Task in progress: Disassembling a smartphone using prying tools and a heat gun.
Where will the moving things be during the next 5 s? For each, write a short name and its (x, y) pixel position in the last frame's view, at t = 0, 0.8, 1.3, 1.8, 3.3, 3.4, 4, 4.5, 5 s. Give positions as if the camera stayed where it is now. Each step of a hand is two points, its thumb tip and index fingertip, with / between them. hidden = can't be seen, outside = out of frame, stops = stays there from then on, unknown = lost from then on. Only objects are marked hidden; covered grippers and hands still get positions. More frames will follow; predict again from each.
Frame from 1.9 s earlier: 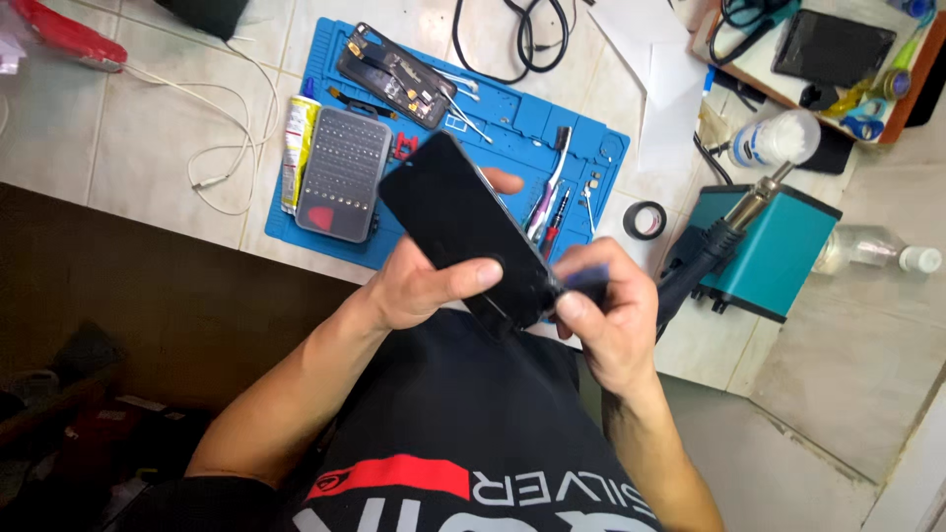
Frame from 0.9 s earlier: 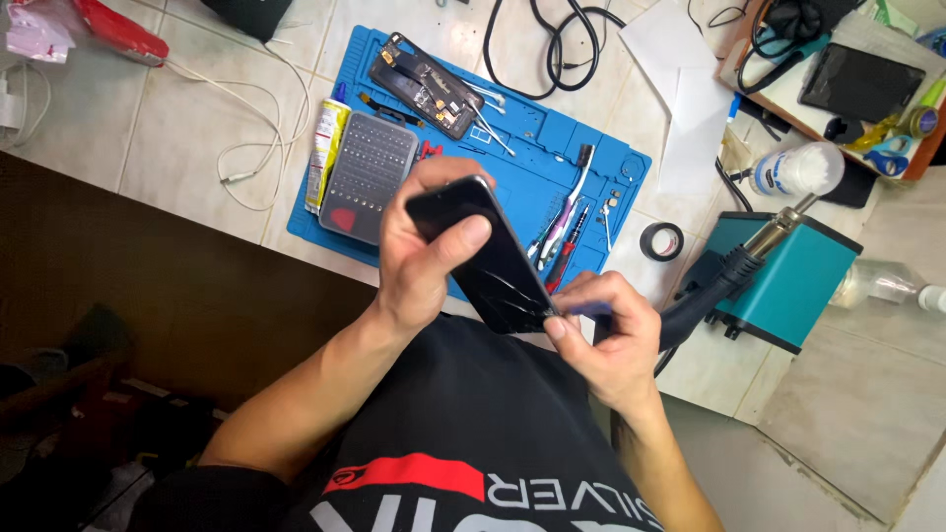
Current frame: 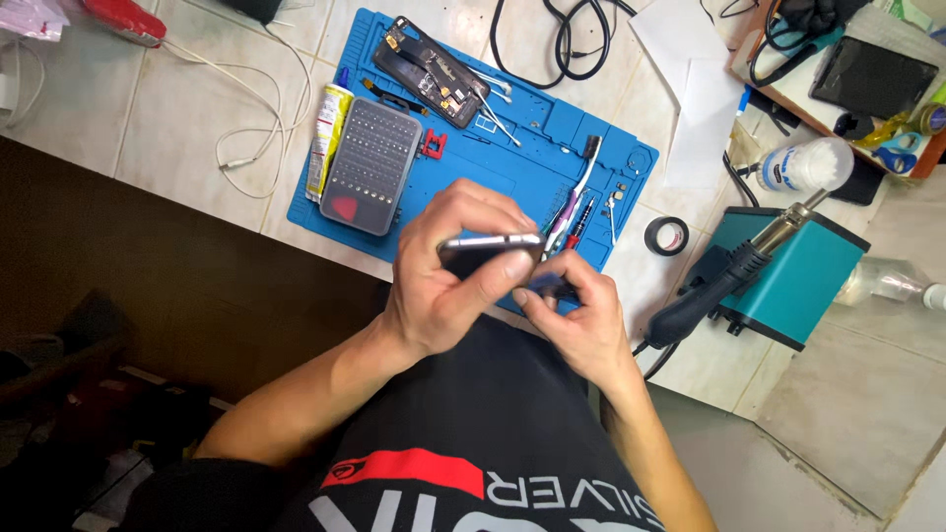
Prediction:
black smartphone with cracked screen: (491, 257) (515, 242) (517, 261) (510, 270) (509, 292) (507, 293) (501, 287) (524, 219) (510, 212)
thin blue plastic prying strip: (550, 285) (650, 230) (660, 238) (604, 219) (614, 228) (608, 234) (617, 244) (616, 286) (594, 289)
left hand: (525, 253)/(521, 239) (462, 260)/(449, 242) (497, 291)/(477, 278) (488, 237)/(536, 248) (520, 244)/(571, 228) (518, 249)/(569, 238) (543, 242)/(573, 248) (423, 200)/(518, 179) (446, 180)/(538, 147)
right hand: (517, 293)/(530, 285) (596, 217)/(618, 213) (573, 232)/(617, 227) (534, 229)/(567, 211) (604, 230)/(619, 185) (591, 232)/(596, 202) (559, 247)/(575, 241) (620, 231)/(647, 238) (612, 240)/(628, 244)

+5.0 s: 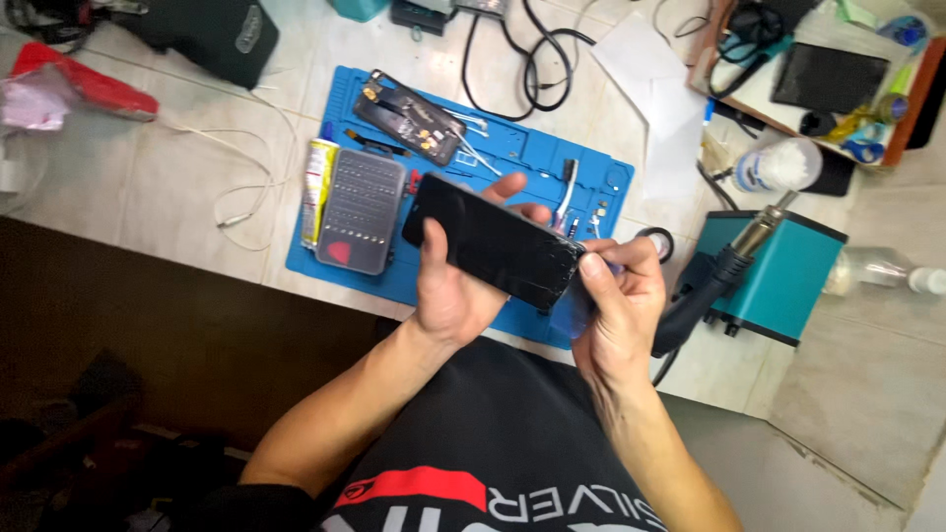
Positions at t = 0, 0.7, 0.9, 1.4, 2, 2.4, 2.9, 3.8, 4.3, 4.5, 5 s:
black smartphone with cracked screen: (492, 242) (451, 238) (449, 238) (447, 237) (445, 248) (444, 251) (438, 260) stops
thin blue plastic prying strip: (582, 307) (567, 320) (564, 319) (580, 301) (548, 327) (546, 325) (542, 332) (548, 329) (568, 316) (568, 315) (563, 310)
left hand: (426, 222)/(511, 181) (350, 192)/(476, 192) (344, 198)/(475, 193) (346, 202)/(474, 197) (349, 233)/(474, 211) (350, 250)/(469, 218) (343, 257)/(464, 228) (339, 252)/(458, 214) (334, 260)/(464, 229) (335, 253)/(462, 222) (349, 249)/(468, 225)
right hand: (593, 259)/(610, 261) (572, 283)/(564, 286) (582, 278)/(555, 294) (575, 295)/(568, 296) (537, 288)/(560, 308) (534, 290)/(553, 307) (530, 298)/(552, 317) (549, 292)/(559, 304) (545, 304)/(558, 309) (542, 302)/(556, 307) (535, 299)/(548, 304)

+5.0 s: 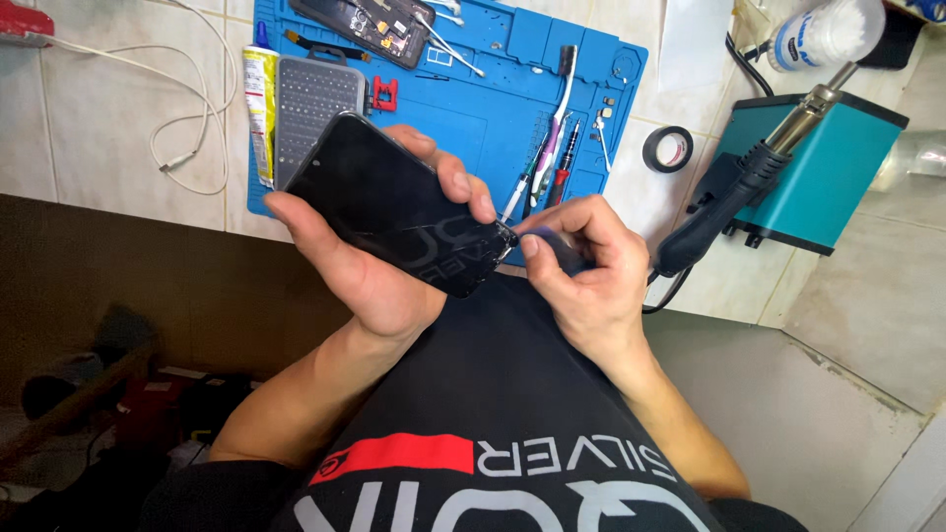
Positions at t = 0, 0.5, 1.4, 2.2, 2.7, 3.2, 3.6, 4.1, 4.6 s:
black smartphone with cracked screen: (398, 205) (400, 204) (417, 201) (424, 192) (408, 202) (401, 211) (398, 213) (403, 205) (412, 191)
thin blue plastic prying strip: (559, 248) (556, 247) (548, 246) (552, 252) (557, 259) (559, 261) (556, 256) (555, 241) (555, 222)
left hand: (272, 203)/(426, 157) (286, 195)/(430, 155) (314, 172)/(449, 158) (325, 143)/(461, 148) (291, 183)/(439, 153) (286, 212)/(428, 164) (288, 220)/(421, 160) (291, 208)/(417, 148) (291, 168)/(383, 118)
right hand: (525, 237)/(541, 241) (523, 235)/(538, 238) (518, 237)/(532, 242) (526, 243)/(537, 244) (529, 248)/(551, 257) (532, 246)/(558, 257) (527, 241)/(552, 251) (529, 228)/(551, 239) (553, 215)/(545, 223)

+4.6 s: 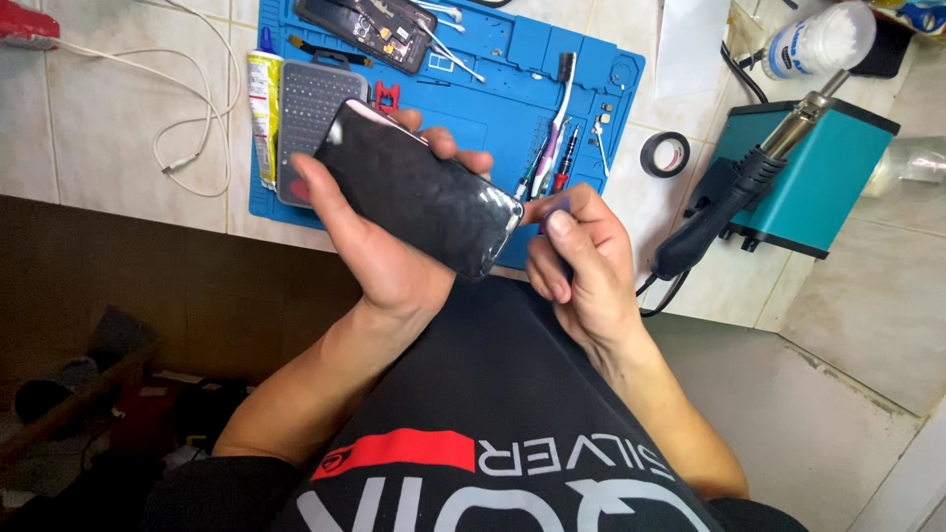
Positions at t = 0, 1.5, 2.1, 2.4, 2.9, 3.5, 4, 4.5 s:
black smartphone with cracked screen: (417, 191) (411, 180) (450, 163) (465, 149) (454, 149) stops
thin blue plastic prying strip: (557, 222) (524, 221) (556, 204) (549, 191) (518, 191) (507, 182) (494, 239) (447, 230)
left hand: (298, 167)/(389, 118) (305, 180)/(394, 121) (356, 160)/(413, 111) (406, 165)/(397, 138) (427, 180)/(383, 138) (431, 194)/(376, 140) (422, 195)/(383, 148) (429, 212)/(401, 154)
right hand: (555, 214)/(547, 223) (493, 228)/(523, 254) (524, 205)/(523, 198) (519, 181)/(519, 173) (497, 190)/(519, 182) (491, 194)/(518, 183) (487, 247)/(494, 234) (476, 236)/(484, 233)

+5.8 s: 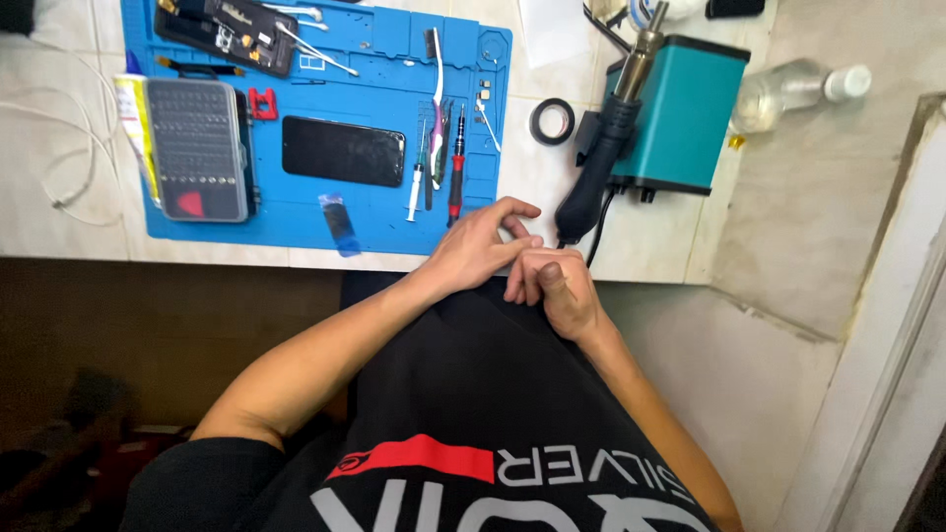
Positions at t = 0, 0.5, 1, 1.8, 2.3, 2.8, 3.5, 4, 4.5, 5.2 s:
black heat gun with metal nozzle: (609, 130) (609, 130) (567, 124) (329, 151) (309, 135) (442, 160) (478, 146) (468, 143) (457, 146) (429, 129)
left hand: (537, 242)/(539, 212) (572, 240)/(569, 217) (564, 259)/(569, 231) (364, 187)/(377, 190) (293, 162)/(351, 167) (357, 219)/(367, 196) (333, 166)/(336, 143) (330, 148)/(325, 126) (320, 169)/(306, 123) (318, 189)/(318, 147)
right hand: (548, 259)/(528, 306) (563, 259)/(536, 296) (636, 253)/(619, 253) (381, 225)/(417, 189) (359, 262)/(368, 234) (485, 257)/(528, 185) (511, 247)/(557, 181) (505, 243)/(549, 169) (525, 281)/(544, 177) (471, 246)/(528, 163)

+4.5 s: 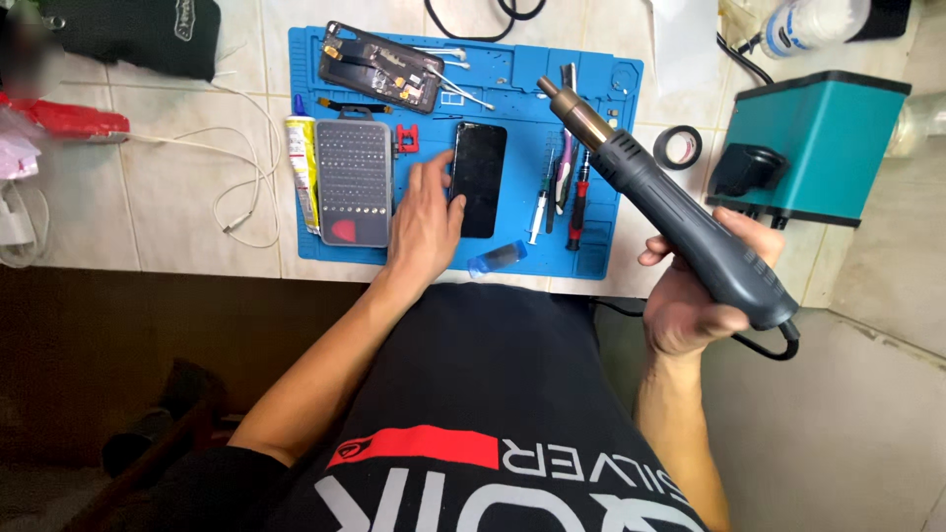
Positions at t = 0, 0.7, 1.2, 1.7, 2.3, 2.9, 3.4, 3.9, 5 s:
black heat gun with metal nozzle: (656, 195) (631, 178) (620, 213) (660, 161) (617, 161) (604, 155) (594, 153) stops
left hand: (459, 197)/(451, 155) (460, 217)/(468, 180) (443, 205)/(431, 201) (414, 188)/(397, 211) (406, 186)/(392, 209) (410, 183)/(394, 205) (411, 181)/(394, 205) (431, 185)/(409, 204) (433, 185)/(415, 201)
right hand: (736, 326)/(723, 218) (684, 293)/(708, 205) (674, 284)/(693, 217) (669, 214)/(728, 161) (641, 175)/(658, 143) (627, 160)/(643, 135) (614, 157)/(630, 132) stops

